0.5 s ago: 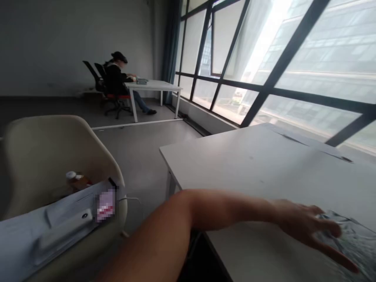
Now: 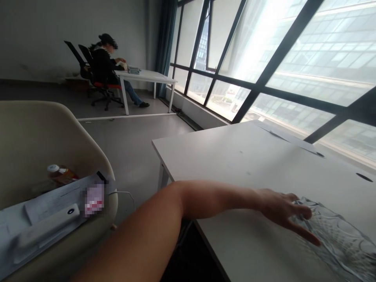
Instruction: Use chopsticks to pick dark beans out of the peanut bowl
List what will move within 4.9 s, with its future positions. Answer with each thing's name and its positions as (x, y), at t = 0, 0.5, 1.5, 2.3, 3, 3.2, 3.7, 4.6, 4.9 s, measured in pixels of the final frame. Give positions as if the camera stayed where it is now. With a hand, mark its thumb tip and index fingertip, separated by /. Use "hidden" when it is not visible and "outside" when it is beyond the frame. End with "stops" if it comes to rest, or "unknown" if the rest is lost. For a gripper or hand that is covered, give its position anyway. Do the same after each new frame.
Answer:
clear glass bowl: (341, 239) (333, 239) (334, 237) (342, 241) (348, 244) (349, 244) (356, 248) (367, 251) (370, 253)
left hand: (325, 251)/(308, 223) (318, 244)/(304, 218) (329, 245)/(312, 220) stops

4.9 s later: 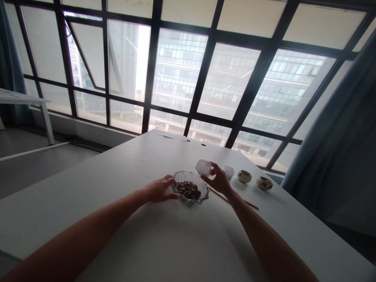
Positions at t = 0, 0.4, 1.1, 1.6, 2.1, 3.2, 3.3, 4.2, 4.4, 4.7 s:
small translucent plastic container: (204, 168) (204, 162) (194, 175) (190, 180) (187, 181) (214, 172) (216, 173) (213, 178) stops
left hand: (179, 198)/(176, 188) (179, 198)/(176, 188) (182, 187)/(179, 183) (187, 198)/(195, 189) (186, 192)/(190, 187) (181, 185)/(183, 187) (180, 186)/(182, 185) stops
right hand: (203, 175)/(206, 163) (206, 170)/(207, 158) (199, 184)/(196, 168) (191, 187)/(189, 173) (189, 186)/(188, 174) (212, 177)/(218, 168) (213, 178)/(220, 170) (226, 177)/(226, 176) (225, 178)/(227, 177) (228, 179)/(229, 178)

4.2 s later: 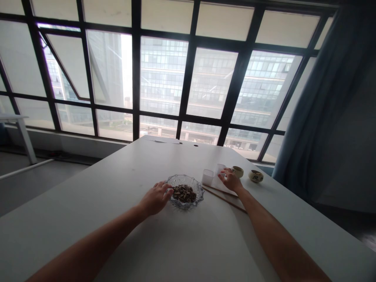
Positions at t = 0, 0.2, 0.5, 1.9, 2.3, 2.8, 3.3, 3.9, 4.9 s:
small translucent plastic container: (221, 170) (221, 170) (222, 171) (222, 163) (193, 174) (189, 173) (190, 173) (193, 172) (196, 173)
right hand: (219, 175)/(220, 174) (219, 176)/(220, 175) (221, 177)/(222, 175) (217, 165)/(221, 160) (197, 178)/(191, 169) (195, 175)/(182, 174) (192, 179)/(190, 165) (198, 173)/(190, 169) (202, 176)/(194, 171)

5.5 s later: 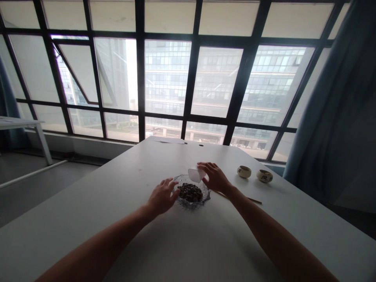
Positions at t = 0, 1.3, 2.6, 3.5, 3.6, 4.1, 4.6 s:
small translucent plastic container: (196, 175) (187, 183) (186, 184) (186, 185) (186, 185) (216, 158) (230, 179)
left hand: (178, 189)/(179, 184) (183, 194)/(188, 192) (181, 198)/(188, 190) (183, 193)/(181, 193) (183, 193)/(181, 193) (180, 190)/(181, 190) (179, 190)/(179, 191)
right hand: (203, 176)/(196, 168) (185, 190)/(183, 176) (187, 189)/(183, 177) (185, 192)/(183, 179) (186, 192)/(183, 178) (212, 164)/(217, 153) (233, 180)/(231, 175)

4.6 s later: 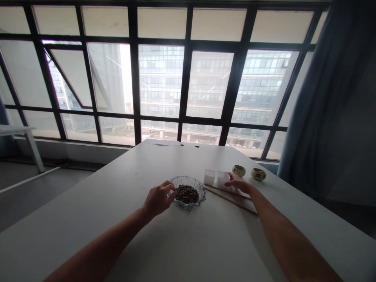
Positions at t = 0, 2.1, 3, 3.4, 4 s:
small translucent plastic container: (223, 179) (213, 181) stops
patterned ceramic cup: (239, 171) hidden (191, 182) (191, 178) (195, 172)
left hand: (175, 192)/(175, 193) (174, 195)/(175, 198) (174, 192)/(173, 181) (174, 192)/(171, 182) (175, 192)/(168, 182)

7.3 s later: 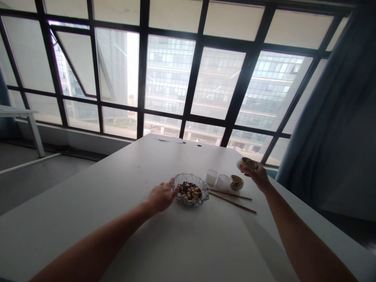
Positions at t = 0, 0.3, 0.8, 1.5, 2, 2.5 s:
patterned ceramic cup: (247, 166) (211, 164) (200, 170) (198, 172) (197, 167) (204, 163)
right hand: (236, 164)/(241, 160) (207, 173)/(210, 159) (199, 179)/(197, 164) (202, 176)/(192, 167) (203, 169)/(192, 166) (202, 167)/(204, 155)

